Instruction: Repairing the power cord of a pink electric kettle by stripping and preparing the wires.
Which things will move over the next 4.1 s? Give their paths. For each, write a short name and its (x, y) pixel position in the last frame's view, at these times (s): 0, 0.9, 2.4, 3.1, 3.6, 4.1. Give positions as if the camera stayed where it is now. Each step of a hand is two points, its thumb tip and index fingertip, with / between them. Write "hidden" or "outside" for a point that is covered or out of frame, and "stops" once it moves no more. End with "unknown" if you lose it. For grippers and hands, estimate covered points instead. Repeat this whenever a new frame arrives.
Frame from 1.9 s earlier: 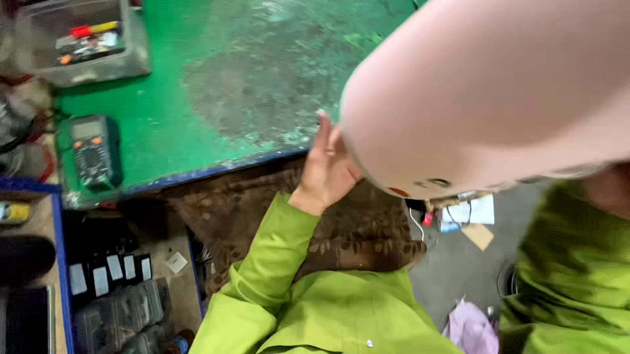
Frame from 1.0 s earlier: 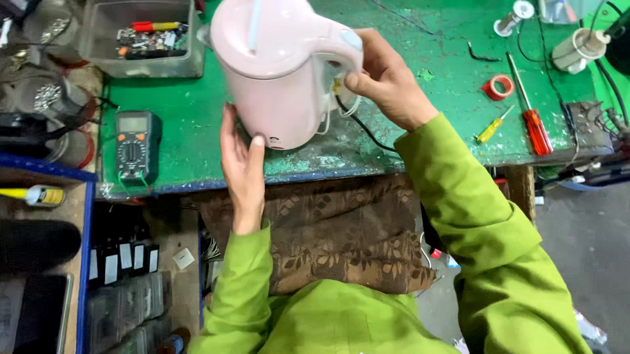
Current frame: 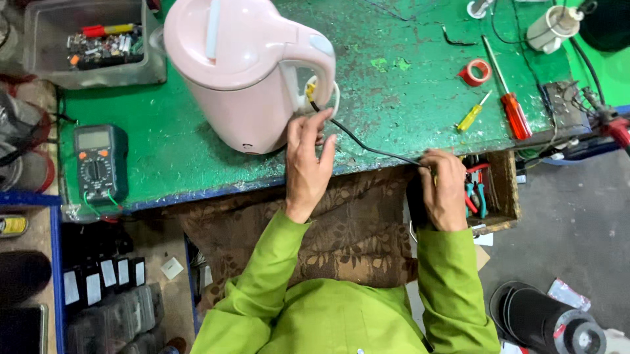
pink electric kettle: (241, 74) (245, 70) (251, 87) stops
black power cord with plug: (384, 153) (385, 181) (328, 184) (226, 206) (251, 203) (215, 235)
white wire with yellow tape: (335, 100) (317, 135) (285, 187) (296, 182) (298, 181) (304, 173)
left hand: (331, 136)/(328, 108) (319, 155)/(313, 147) (291, 204)/(281, 212) (275, 204)/(283, 195) (260, 208)/(275, 185) (267, 202)/(278, 181)
right hand: (421, 167)/(422, 162) (451, 186)/(435, 184) (373, 198)/(373, 186) (312, 228)/(298, 201) (332, 205)/(330, 182) (302, 197)/(281, 189)

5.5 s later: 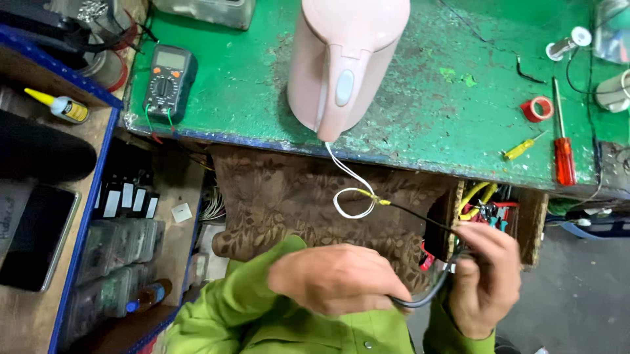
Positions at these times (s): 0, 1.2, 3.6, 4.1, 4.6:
pink electric kettle: (345, 54) (353, 43) hidden outside outside
black power cord with plug: (433, 292) (533, 251) (395, 5) stops
left hand: (388, 306)/(408, 299) (360, 102)/(397, 89) unknown
right hand: (464, 262)/(462, 232) (599, 256)/(586, 240) (396, 106)/(400, 117) (403, 101)/(405, 110) (402, 100)/(401, 109)

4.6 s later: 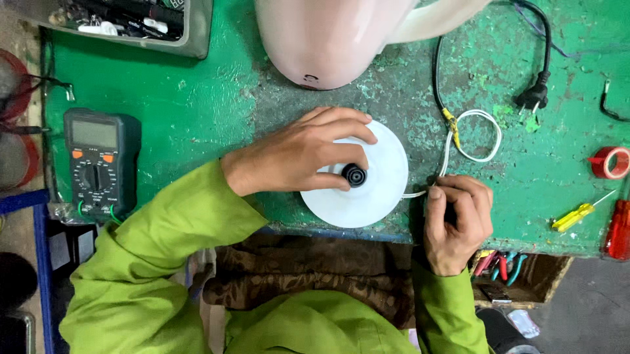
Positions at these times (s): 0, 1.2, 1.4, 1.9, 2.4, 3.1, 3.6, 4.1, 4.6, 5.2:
black power cord with plug: (438, 54) (438, 54) (438, 54) (438, 54) (438, 54) (438, 54) (511, 5) (527, 206) (385, 249) (379, 292)
white wire with yellow tape: (472, 116) (472, 116) (472, 116) (472, 116) (472, 116) (472, 116) (472, 116) (503, 242) (474, 253) (479, 276)
left hand: (350, 187)/(357, 168) (349, 181)/(359, 161) (350, 183)/(358, 160) (354, 182)/(367, 161) (356, 187)/(372, 166) (352, 186)/(368, 166) (347, 193)/(363, 176) (382, 248)/(408, 217) (374, 305)/(378, 290) (374, 343)/(382, 334)
right hand: (439, 189)/(435, 195) (443, 191)/(434, 201) (439, 192)/(431, 204) (434, 194)/(430, 204) (463, 190)/(453, 210) (470, 180)/(454, 197) (444, 107)/(457, 77) (426, 262)/(477, 241) (401, 325)/(417, 313) outside

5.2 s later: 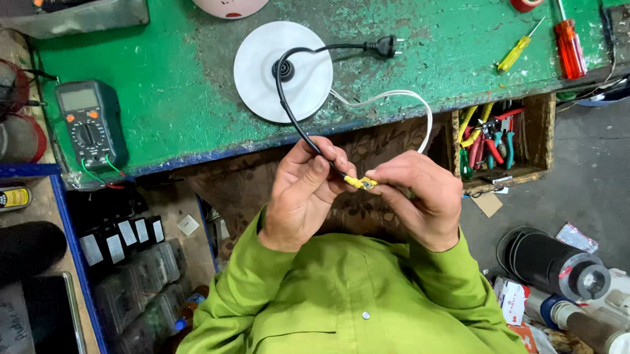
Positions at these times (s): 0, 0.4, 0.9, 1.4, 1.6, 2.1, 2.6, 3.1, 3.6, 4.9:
round white kettle base: (283, 72) (283, 72) (283, 72) (283, 72) (283, 72) (281, 69) (281, 71) (300, 147) (297, 157) (156, 87)
black power cord with plug: (281, 69) (282, 68) (274, 61) (335, 21) (442, 102) (539, 70) outside outside stops
white wire with yellow tape: (408, 94) (402, 97) (403, 97) (358, 146) (352, 135) (414, 95) (355, 32) (398, 2) (423, 43) (293, 81)
left hand: (323, 157)/(332, 155) (330, 160)/(337, 158) (323, 150)/(333, 148) (310, 146)/(332, 134) (376, 197)/(378, 193) (317, 113)/(315, 70) (272, 98)/(277, 65) (258, 121)/(303, 109) (282, 152)/(305, 126) (357, 120)/(362, 92)
right hand: (371, 184)/(370, 178) (362, 194)/(362, 184) (358, 188)/(356, 176) (351, 190)/(342, 150) (400, 172)/(377, 148) (544, 144)/(525, 110) outside (329, 103)/(314, 68) (339, 98)/(341, 90) (355, 141)/(348, 139)

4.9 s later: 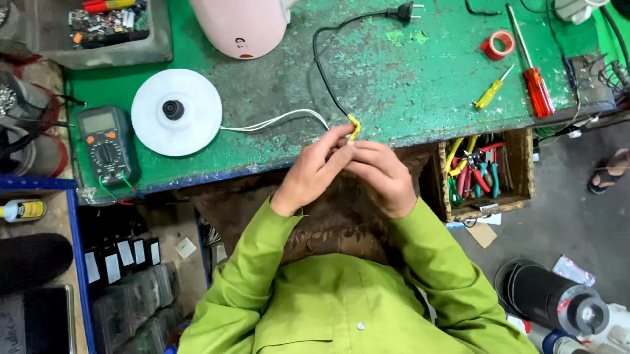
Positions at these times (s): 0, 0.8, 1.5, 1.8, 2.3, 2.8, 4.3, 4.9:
black power cord with plug: (320, 31) (402, 64) (420, 41) (390, 41) stops
white wire with yellow tape: (295, 113) (297, 135) (292, 134) (295, 132) (290, 150) (297, 163) (310, 162) (307, 160)
left hand: (351, 148)/(355, 124) (348, 171)/(353, 173) (310, 167)/(326, 156) (330, 169)/(337, 161) (343, 176)/(350, 179) (353, 193)/(357, 194) (358, 185)/(355, 180) (343, 187)/(344, 182)
right hand: (349, 166)/(342, 164) (410, 83)/(392, 111) (417, 51)/(438, 23) (356, 141)/(335, 129) (374, 131)/(359, 132) (401, 134)/(388, 136) (382, 188)/(376, 176) (353, 190)/(353, 187)

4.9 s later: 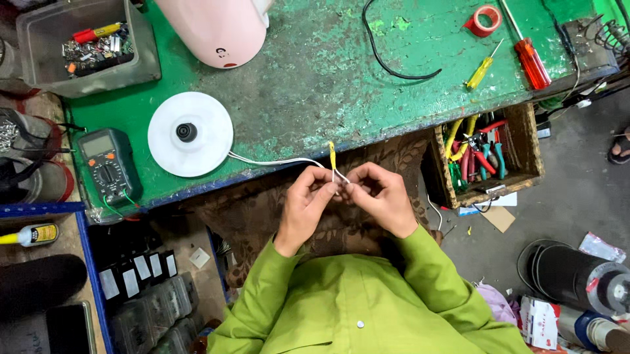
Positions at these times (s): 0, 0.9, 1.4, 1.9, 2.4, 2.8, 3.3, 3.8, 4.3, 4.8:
white wire with yellow tape: (300, 160) (314, 151) (306, 170) (279, 200) (272, 219) (298, 205) (264, 77) (275, 87) (299, 108) (301, 171)
left hand: (335, 184)/(336, 179) (321, 196)/(327, 190) (292, 190)/(300, 190) (309, 202)/(310, 208) (306, 219)/(299, 227) (275, 227)/(267, 232) (264, 123)/(278, 127) (276, 130)/(290, 133) (295, 143)/(295, 129) (285, 192)/(267, 210)
right hand: (347, 186)/(347, 183) (350, 191)/(344, 175) (355, 190)/(348, 194) (317, 204)/(315, 210) (312, 222)/(319, 224) (344, 203)/(344, 207) (352, 114)/(348, 81) (359, 148)/(352, 128) (335, 157)/(321, 162) (349, 182)/(341, 172)

